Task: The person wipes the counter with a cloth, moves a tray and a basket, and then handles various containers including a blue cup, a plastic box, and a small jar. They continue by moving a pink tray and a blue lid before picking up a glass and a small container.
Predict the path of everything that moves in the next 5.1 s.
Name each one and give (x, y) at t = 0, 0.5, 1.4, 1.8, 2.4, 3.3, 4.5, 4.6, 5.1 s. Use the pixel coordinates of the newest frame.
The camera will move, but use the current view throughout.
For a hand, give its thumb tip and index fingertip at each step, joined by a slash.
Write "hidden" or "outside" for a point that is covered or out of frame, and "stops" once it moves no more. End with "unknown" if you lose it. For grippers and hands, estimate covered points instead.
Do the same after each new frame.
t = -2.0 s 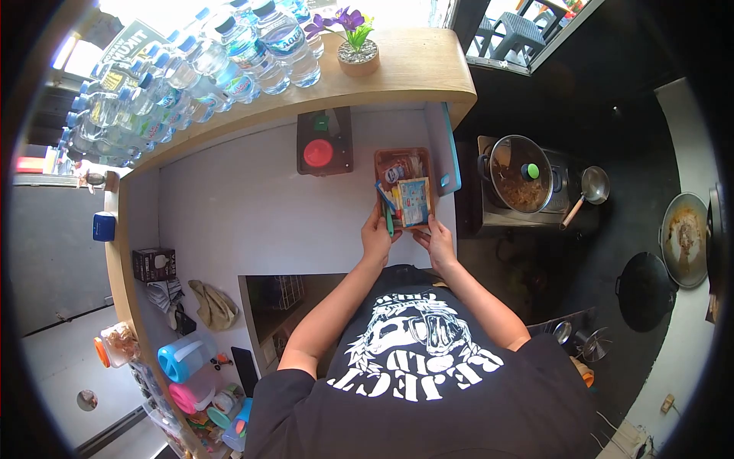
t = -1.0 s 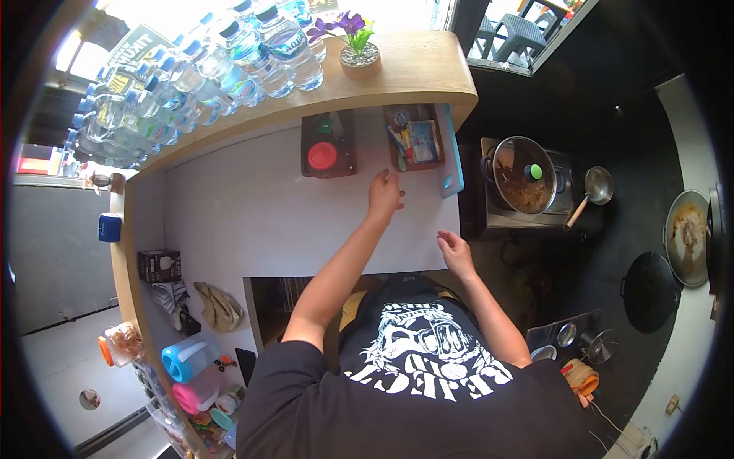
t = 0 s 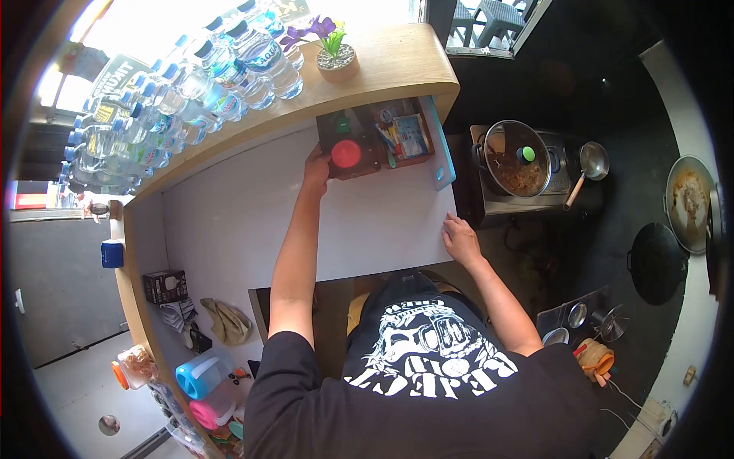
blue blender with translucent cup: (262, 439) (262, 439) (262, 439) (262, 439) (263, 441) (245, 392) (221, 268) (209, 265) (184, 237)
left hand: (329, 155)/(328, 140) (326, 152)/(324, 141) (298, 327)/(303, 324) (279, 409)/(285, 422) (273, 432)/(270, 442) (259, 392)/(246, 399) (229, 285)/(210, 286) (217, 281)/(200, 283) (187, 256)/(174, 259)
right hand: (446, 232)/(447, 224) (444, 228)/(444, 225) (348, 266)/(350, 264) (278, 355)/(276, 351) (270, 429)/(257, 423) (262, 386)/(241, 374) (238, 279)/(225, 257) (225, 275)/(213, 256) (194, 249)/(185, 232)

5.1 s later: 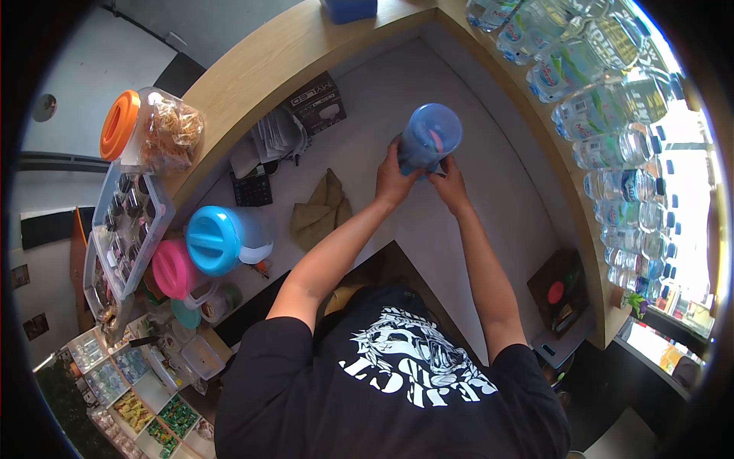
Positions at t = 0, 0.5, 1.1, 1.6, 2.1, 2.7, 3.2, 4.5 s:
clear rectangular plastic box with tan contents: (204, 356) (204, 356) (204, 356) (204, 356) (210, 366) (346, 333) (432, 300) (494, 173)
left hand: (424, 170)/(401, 139) (362, 278)/(357, 267) (263, 374)/(263, 370) (199, 370)/(198, 365) (214, 384)/(211, 378) (320, 350)/(317, 343) (403, 321)/(399, 316) (487, 190)/(462, 179)
right hand: (432, 175)/(441, 145) (392, 263)/(393, 263) (338, 348)/(341, 346) (231, 360)/(228, 345) (231, 374)/(227, 362) (380, 356)/(378, 341) (464, 319)/(464, 306) (483, 220)/(491, 208)

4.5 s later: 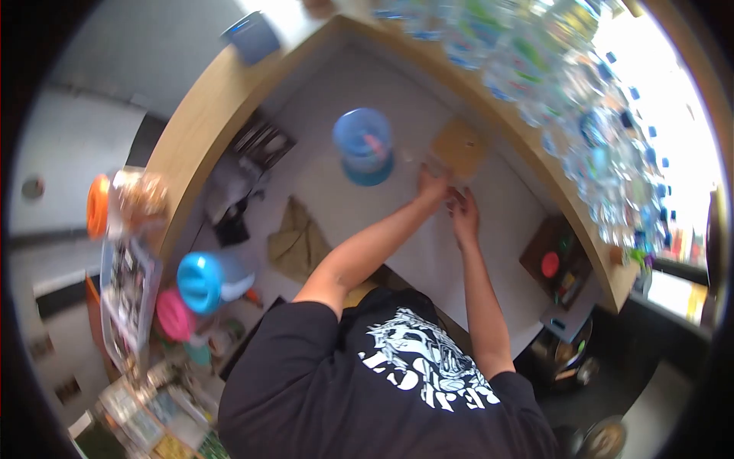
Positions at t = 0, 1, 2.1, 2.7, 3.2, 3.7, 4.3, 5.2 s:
small jar with labelled white lid: (226, 337) (226, 337) (219, 340) (320, 342) (457, 326) (509, 269) (551, 216) (535, 229)
left hand: (451, 170)/(425, 164) (265, 359)/(272, 348) (215, 354)/(214, 339) (311, 356)/(310, 334) (449, 337)/(447, 315) (505, 273)/(491, 255) (553, 215)/(539, 203) (378, 304)/(379, 303)
right hand: (456, 202)/(464, 187) (371, 339)/(368, 333) (218, 346)/(222, 330) (330, 354)/(330, 335) (470, 337)/(464, 320) (520, 281)/(510, 270) (515, 276)/(507, 269) (426, 307)/(423, 302)

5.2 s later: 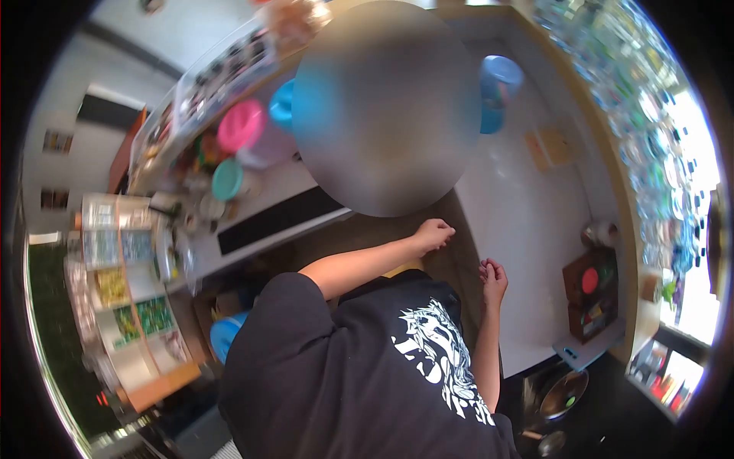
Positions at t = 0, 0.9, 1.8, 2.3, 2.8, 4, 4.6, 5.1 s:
small jar with plain white lid: (213, 207) (213, 207) (228, 216) (291, 227) (492, 267) (609, 251) stops
left hand: (470, 232)/(468, 235) (228, 235)/(240, 233) (223, 222)/(232, 216) (280, 232)/(287, 223) (479, 262)/(483, 252) (610, 248)/(599, 240) (542, 239)/(539, 241) (390, 260)/(392, 261)
right hand: (505, 264)/(502, 259) (302, 235)/(306, 233) (239, 211)/(252, 209) (308, 226)/(314, 222) (503, 283)/(498, 271) (603, 268)/(594, 264) (556, 260)/(549, 267) (466, 283)/(463, 283)

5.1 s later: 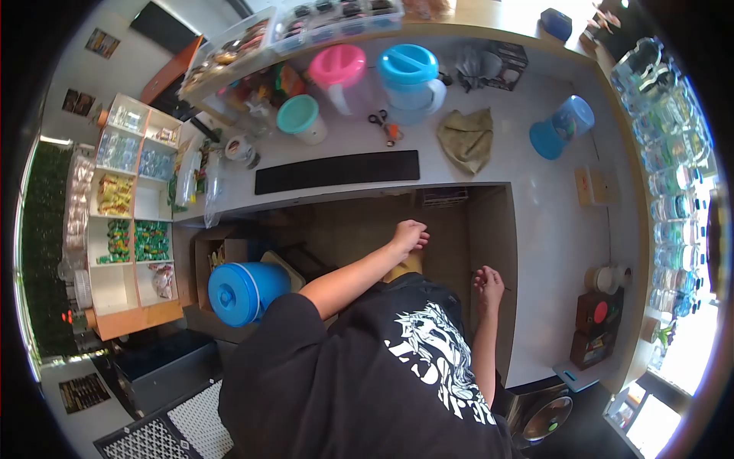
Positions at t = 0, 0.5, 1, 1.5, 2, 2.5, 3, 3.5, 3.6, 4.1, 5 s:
round container with teal lid: (302, 118) (302, 118) (305, 127) (336, 155) (491, 246) (548, 292) (594, 254) (617, 249) stops
left hand: (425, 228)/(426, 231) (302, 139)/(307, 144) (297, 141)/(295, 137) (322, 166)/(319, 158) (472, 240)/(475, 228) (541, 282)/(543, 271) (594, 246)/(589, 241) (620, 240)/(617, 239) (622, 241)/(619, 239) (576, 250)/(572, 250) (314, 203)/(317, 205)
right hand: (487, 271)/(484, 270) (425, 221)/(423, 222) (331, 159)/(341, 154) (345, 163)/(357, 146) (492, 269)/(511, 258) (547, 309)/(557, 305) (598, 272)/(595, 271) (592, 264)/(589, 261) (588, 266)/(586, 264) (568, 263)/(566, 260) (408, 235)/(405, 233)

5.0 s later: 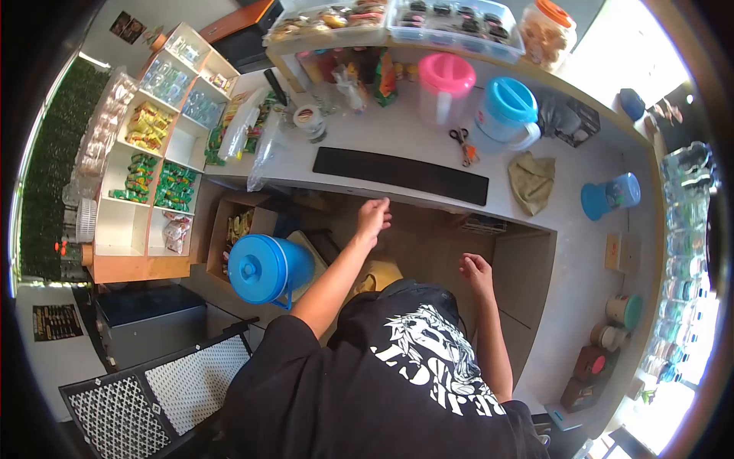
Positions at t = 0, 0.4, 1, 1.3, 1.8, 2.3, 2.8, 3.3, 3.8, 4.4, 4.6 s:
short jar with labelled white lid: (309, 122) (309, 122) (317, 119) (312, 123) (414, 173) (551, 317) (577, 330) (601, 322) (605, 314) stops
left hand: (385, 199)/(384, 202) (308, 127)/(303, 137) (306, 113)/(313, 116) (303, 120)/(308, 120) (405, 165)/(409, 159) (555, 304)/(555, 301) (587, 319)/(582, 317) (614, 311)/(605, 311) (618, 307)/(608, 305) (523, 277)/(521, 276) (481, 247)/(479, 248)
right hand: (466, 257)/(463, 254) (399, 184)/(398, 185) (324, 112)/(334, 118) (321, 118)/(328, 123) (429, 178)/(427, 176) (558, 335)/(554, 326) (583, 346)/(578, 340) (608, 334)/(598, 331) (609, 334)/(599, 330) (549, 302)/(542, 305) (524, 280)/(519, 280)

